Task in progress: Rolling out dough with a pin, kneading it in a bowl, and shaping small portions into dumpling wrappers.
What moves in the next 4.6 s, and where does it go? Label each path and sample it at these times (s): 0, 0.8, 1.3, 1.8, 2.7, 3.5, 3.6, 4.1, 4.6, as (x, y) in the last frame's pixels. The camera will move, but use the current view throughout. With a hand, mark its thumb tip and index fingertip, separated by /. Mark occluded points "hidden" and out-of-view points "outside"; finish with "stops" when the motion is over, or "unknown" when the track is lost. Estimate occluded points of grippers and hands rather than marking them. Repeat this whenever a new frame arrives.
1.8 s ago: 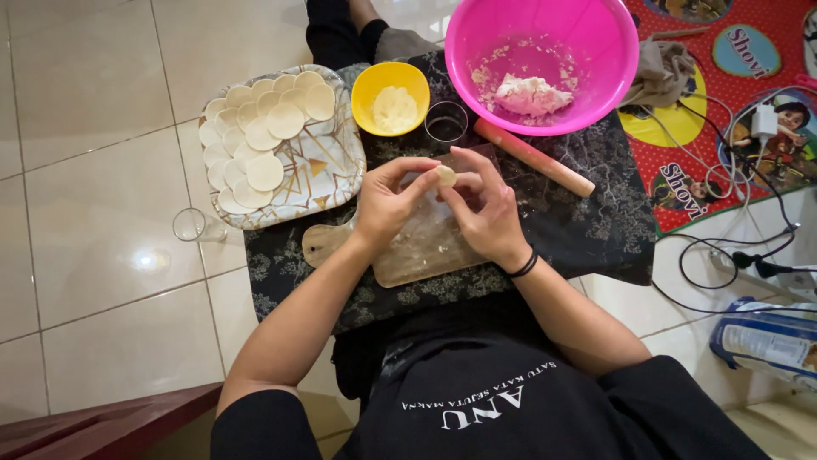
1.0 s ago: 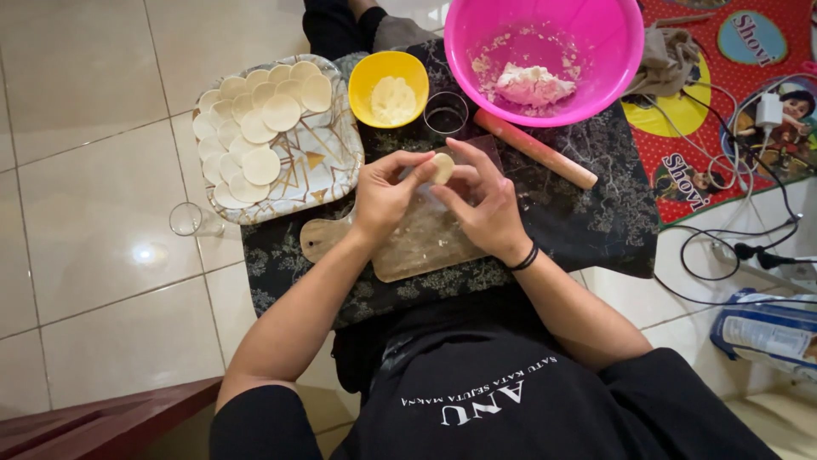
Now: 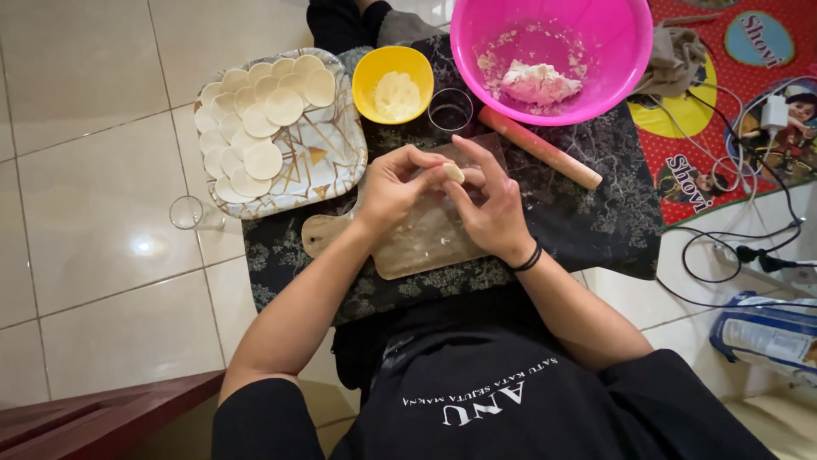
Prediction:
left hand: (446, 166)/(439, 159) (453, 177)/(449, 155) (453, 174)/(446, 148) (449, 178)/(442, 165) (440, 163)/(442, 159) (443, 165)/(442, 158) (442, 167)/(442, 157) (452, 179)/(448, 171) (448, 180)/(442, 180)
right hand: (446, 187)/(453, 135) (441, 191)/(457, 137) (448, 184)/(470, 137) (443, 185)/(460, 138) (447, 181)/(464, 134) (438, 188)/(454, 144) (442, 183)/(459, 139) (431, 198)/(443, 145) (438, 197)/(437, 153)

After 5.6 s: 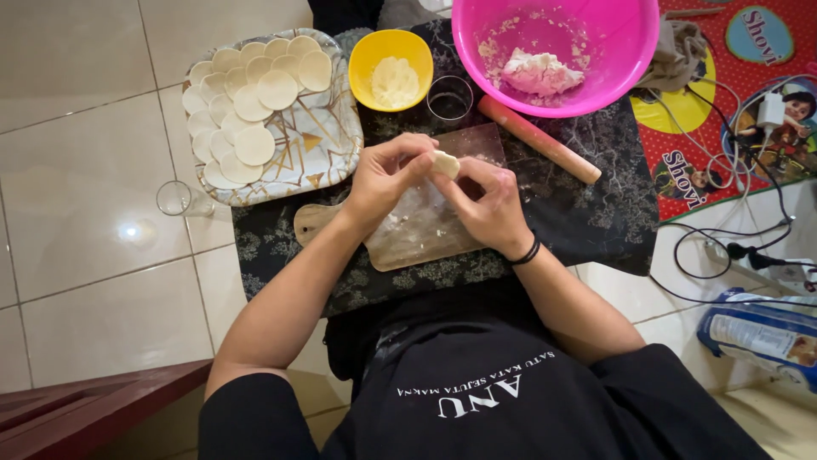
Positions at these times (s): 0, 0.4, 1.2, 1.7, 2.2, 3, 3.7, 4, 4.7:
left hand: (437, 161)/(438, 158) (440, 159)/(439, 153) (439, 170)/(436, 155) (438, 165)/(431, 155) (445, 169)/(439, 161) (443, 169)/(439, 162) (438, 164)/(432, 152) (429, 145)/(437, 144) (443, 168)/(443, 160)
right hand: (433, 180)/(441, 183) (433, 176)/(438, 180) (443, 173)/(446, 169) (440, 173)/(444, 167) (441, 175)/(442, 168) (438, 181)/(439, 175) (437, 178)/(440, 172) (456, 165)/(452, 165) (441, 176)/(447, 171)

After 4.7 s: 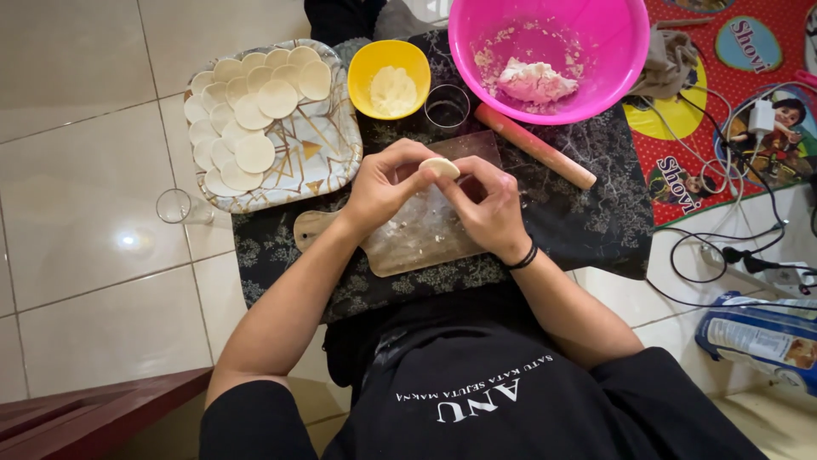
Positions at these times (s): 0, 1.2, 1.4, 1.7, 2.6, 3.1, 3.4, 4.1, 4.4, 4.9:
small hand-shaped dough piece: (439, 169) (435, 174) (433, 178) (431, 178) (437, 194) (434, 194) (440, 192) (445, 184) (444, 194) (434, 180)
left hand: (438, 173)/(439, 165) (443, 178)/(437, 173) (444, 182)/(438, 171) (443, 179)/(438, 172) (434, 180)/(435, 190) (436, 181)/(432, 191) (437, 180)/(435, 196) (442, 195)/(433, 198) (436, 189)/(431, 198) (432, 162)/(435, 171)
right hand: (436, 180)/(443, 176) (429, 191)/(442, 197) (428, 197)/(445, 201) (424, 191)/(438, 198) (432, 186)/(454, 216) (438, 182)/(457, 213) (440, 178)/(463, 212) (452, 171)/(463, 203) (443, 180)/(456, 218) (438, 177)/(451, 211)

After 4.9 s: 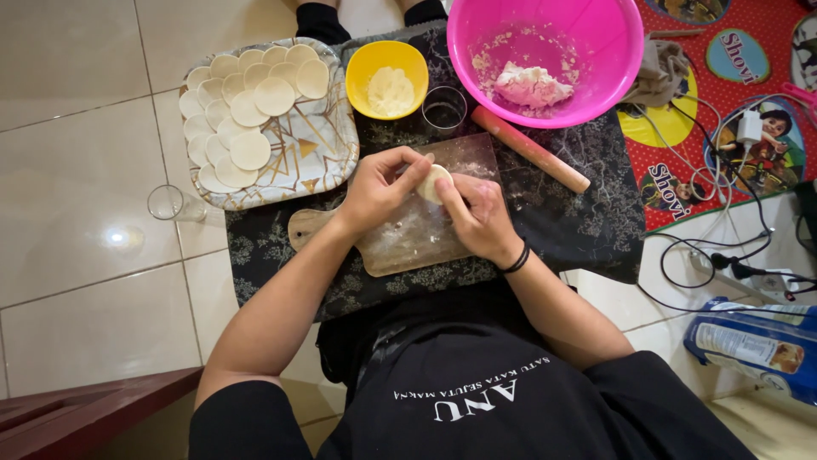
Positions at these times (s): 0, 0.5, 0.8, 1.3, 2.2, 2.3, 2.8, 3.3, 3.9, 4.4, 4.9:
left hand: (432, 164)/(435, 174) (436, 173)/(433, 182) (435, 168)/(438, 175) (436, 169)/(435, 162) (434, 165)/(430, 158) (429, 160)/(426, 152) (436, 167)/(430, 157) (434, 171)/(431, 159) (439, 171)/(436, 157) (445, 180)/(436, 176) (435, 172)/(431, 175)
right hand: (439, 179)/(449, 214) (438, 180)/(453, 216) (440, 178)/(450, 209) (437, 180)/(447, 209) (432, 176)/(436, 192) (433, 177)/(434, 181) (431, 177)/(434, 178) (430, 186)/(433, 183) (434, 186)/(436, 181) (424, 192)/(432, 188) (423, 190)/(431, 187)

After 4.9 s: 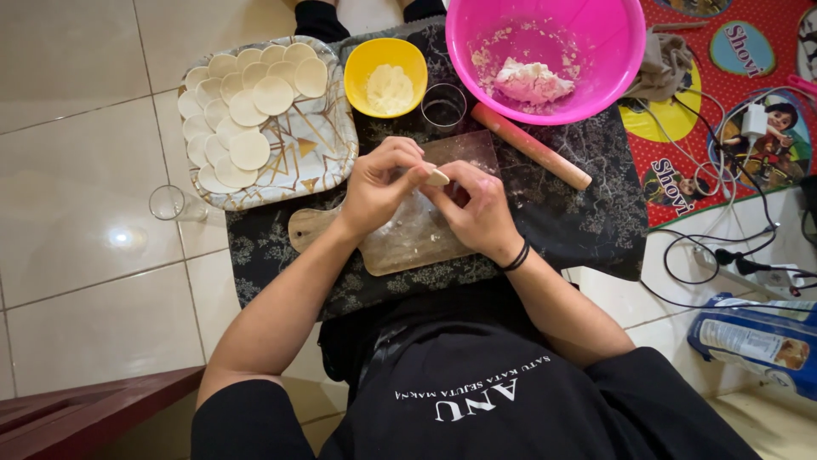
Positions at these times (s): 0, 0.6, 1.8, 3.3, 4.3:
right hand: (422, 189)/(430, 185) (426, 183)/(435, 183) (428, 191)/(428, 194) (426, 197)/(442, 222) (427, 185)/(439, 199)

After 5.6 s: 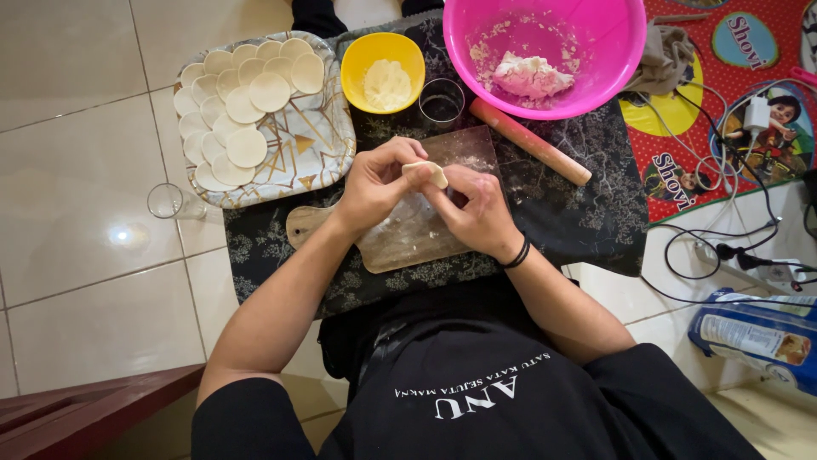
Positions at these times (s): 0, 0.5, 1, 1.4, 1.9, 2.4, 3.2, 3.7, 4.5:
small hand-shaped dough piece: (428, 172) (432, 174) (435, 174) (436, 160) (438, 156) (436, 166) stops
left hand: (436, 176)/(432, 176) (433, 172)/(433, 173) (434, 167)/(433, 154) (430, 157)/(429, 142) (432, 162)/(430, 141) (440, 170)/(440, 153) (434, 162)/(432, 158) (437, 167)/(437, 158) (438, 173)/(437, 159)
right hand: (424, 186)/(433, 192) (426, 185)/(430, 196) (428, 184)/(433, 189) (442, 166)/(442, 170) (439, 168)/(440, 162) (433, 178)/(434, 173) (427, 183)/(432, 174) stops

